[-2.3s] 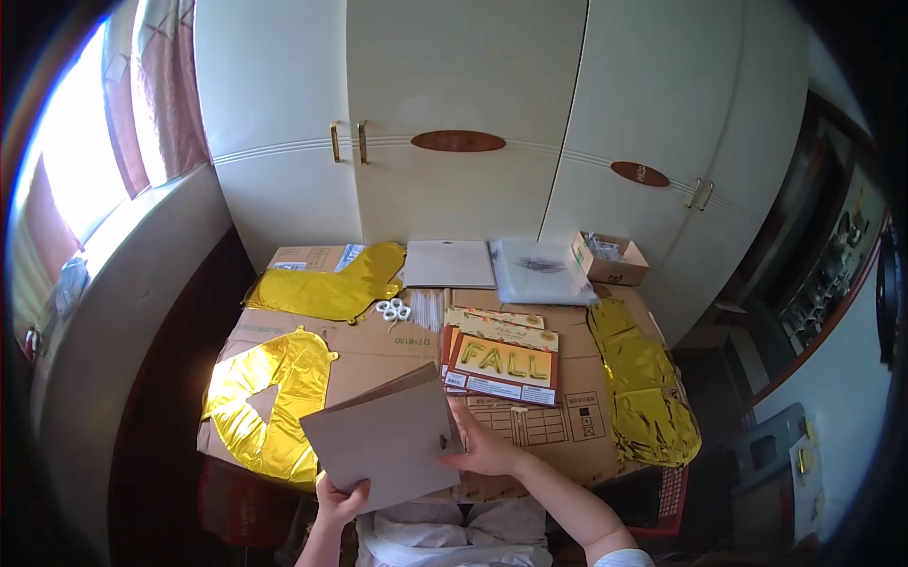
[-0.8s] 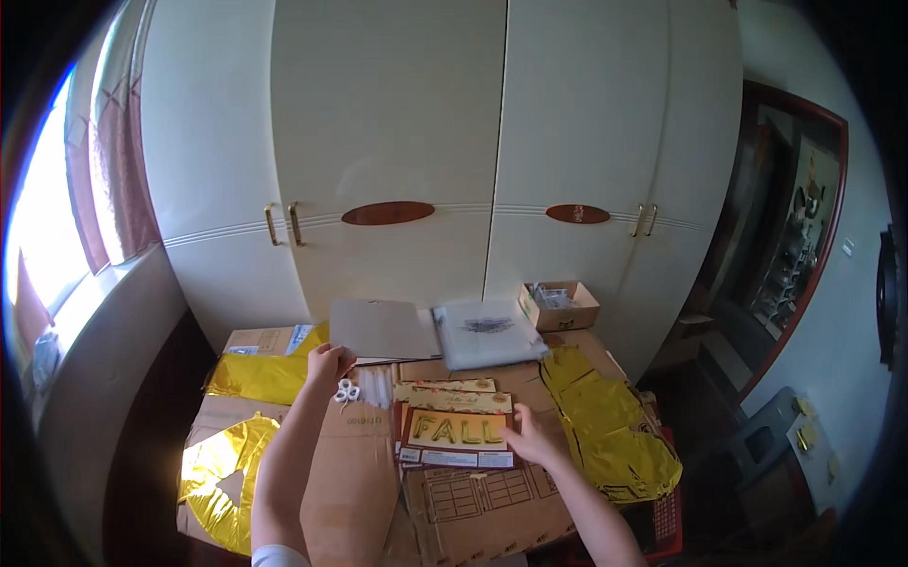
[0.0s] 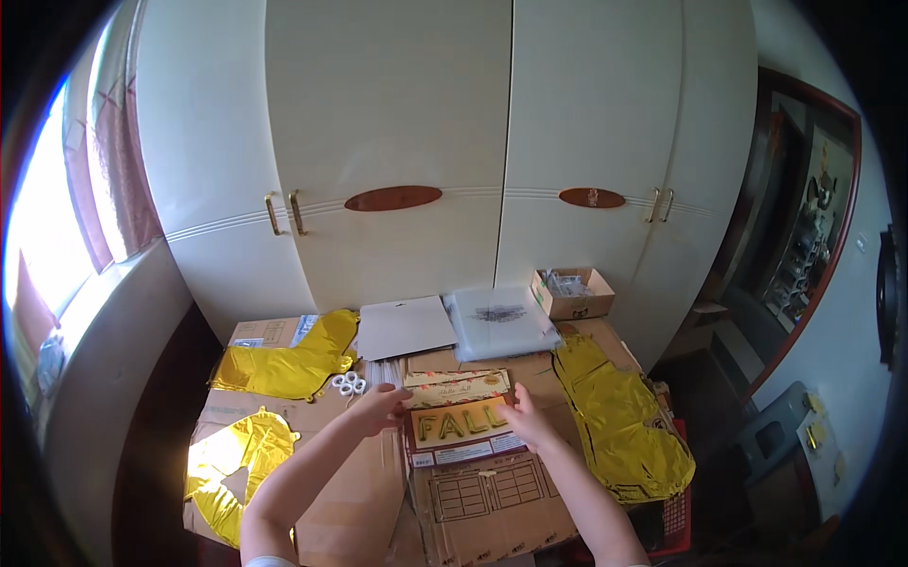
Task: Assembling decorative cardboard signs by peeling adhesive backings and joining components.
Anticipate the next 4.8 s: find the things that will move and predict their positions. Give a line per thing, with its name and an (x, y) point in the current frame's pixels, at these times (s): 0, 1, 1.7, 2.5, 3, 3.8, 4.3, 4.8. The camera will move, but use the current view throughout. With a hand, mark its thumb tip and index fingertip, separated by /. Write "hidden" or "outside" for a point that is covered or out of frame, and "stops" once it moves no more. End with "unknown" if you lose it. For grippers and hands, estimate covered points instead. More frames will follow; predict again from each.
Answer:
FALL printed cards, thin bunch: (463, 424) (440, 422) (442, 421) (405, 476) (413, 524) outside outside outside
FALL printed cards, stack: (457, 386) (436, 401) (435, 398) (397, 449) (364, 491) stops
left hand: (411, 395)/(408, 396) (397, 436)/(385, 415) (398, 439)/(387, 412) (364, 479)/(350, 459) (367, 541)/(367, 532) outside outside outside
right hand: (498, 407)/(515, 386) (493, 420)/(511, 386) (494, 426)/(511, 395) (448, 455)/(443, 438) (470, 512)/(472, 485) (446, 547)/(439, 546) (452, 541)/(449, 545) (450, 529)/(450, 529)

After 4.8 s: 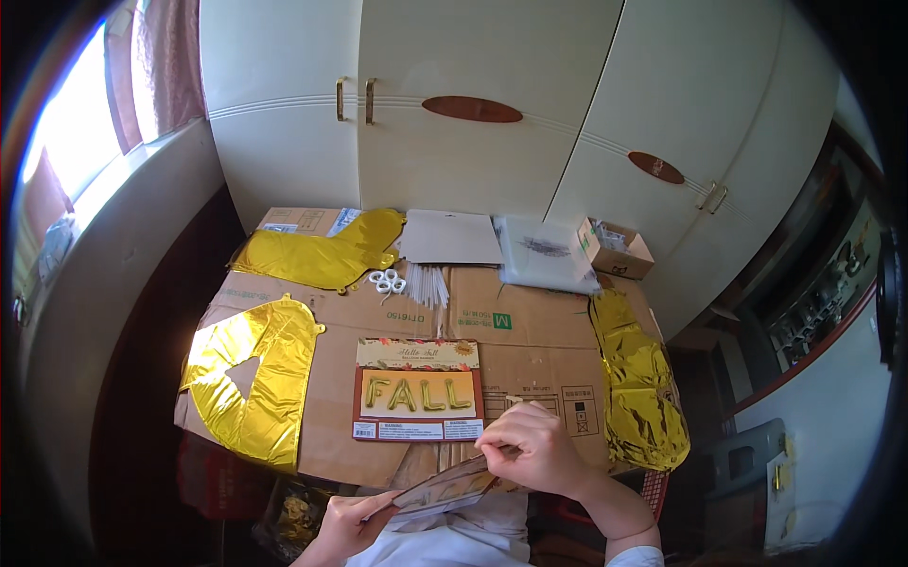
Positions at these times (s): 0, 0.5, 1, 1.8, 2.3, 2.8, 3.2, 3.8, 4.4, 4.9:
FALL printed cards, thin bunch: (440, 492) (430, 498) (430, 497) (434, 494) (438, 491) (439, 492) (438, 493) (434, 504) (446, 506) (447, 513)
right hand: (487, 448)/(489, 447) (486, 454)/(487, 459) (481, 455)/(482, 456) (483, 450)/(480, 453) (482, 448)/(480, 447) (488, 448)/(487, 453) (485, 450)/(487, 448) (482, 452)/(480, 451) (452, 460)/(445, 449) (443, 462)/(441, 460)

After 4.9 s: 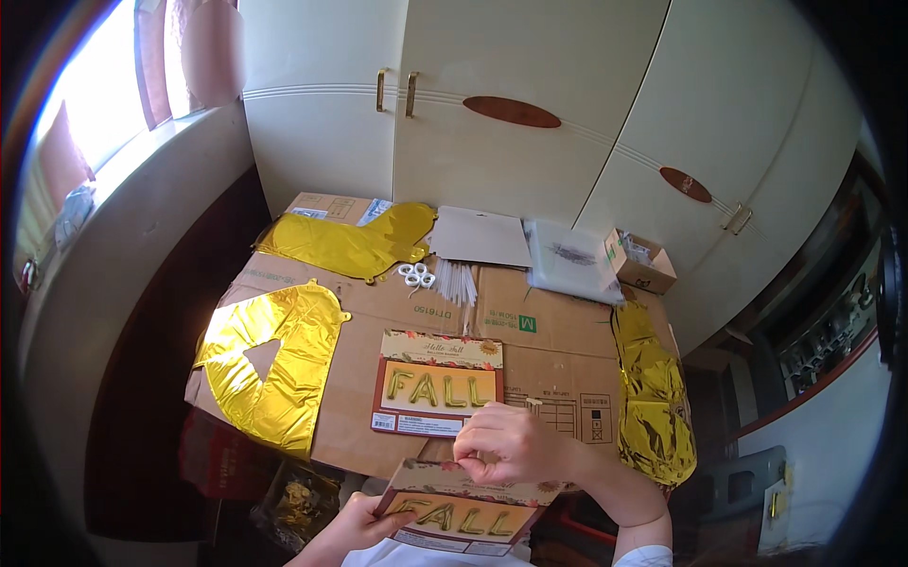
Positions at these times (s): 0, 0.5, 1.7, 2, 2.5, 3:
FALL printed cards, thin bunch: (461, 510) (461, 519) (461, 535) (464, 536) (463, 534) (257, 516)
left hand: (411, 516)/(415, 502) (411, 521)/(415, 509) (407, 532)/(412, 524) (408, 533)/(415, 525) (408, 532)/(413, 526) (251, 524)/(237, 488)
right hand: (466, 459)/(465, 456) (463, 470)/(462, 465) (467, 485)/(466, 481) (464, 485)/(459, 483) (465, 484)/(459, 482) (347, 519)/(360, 516)

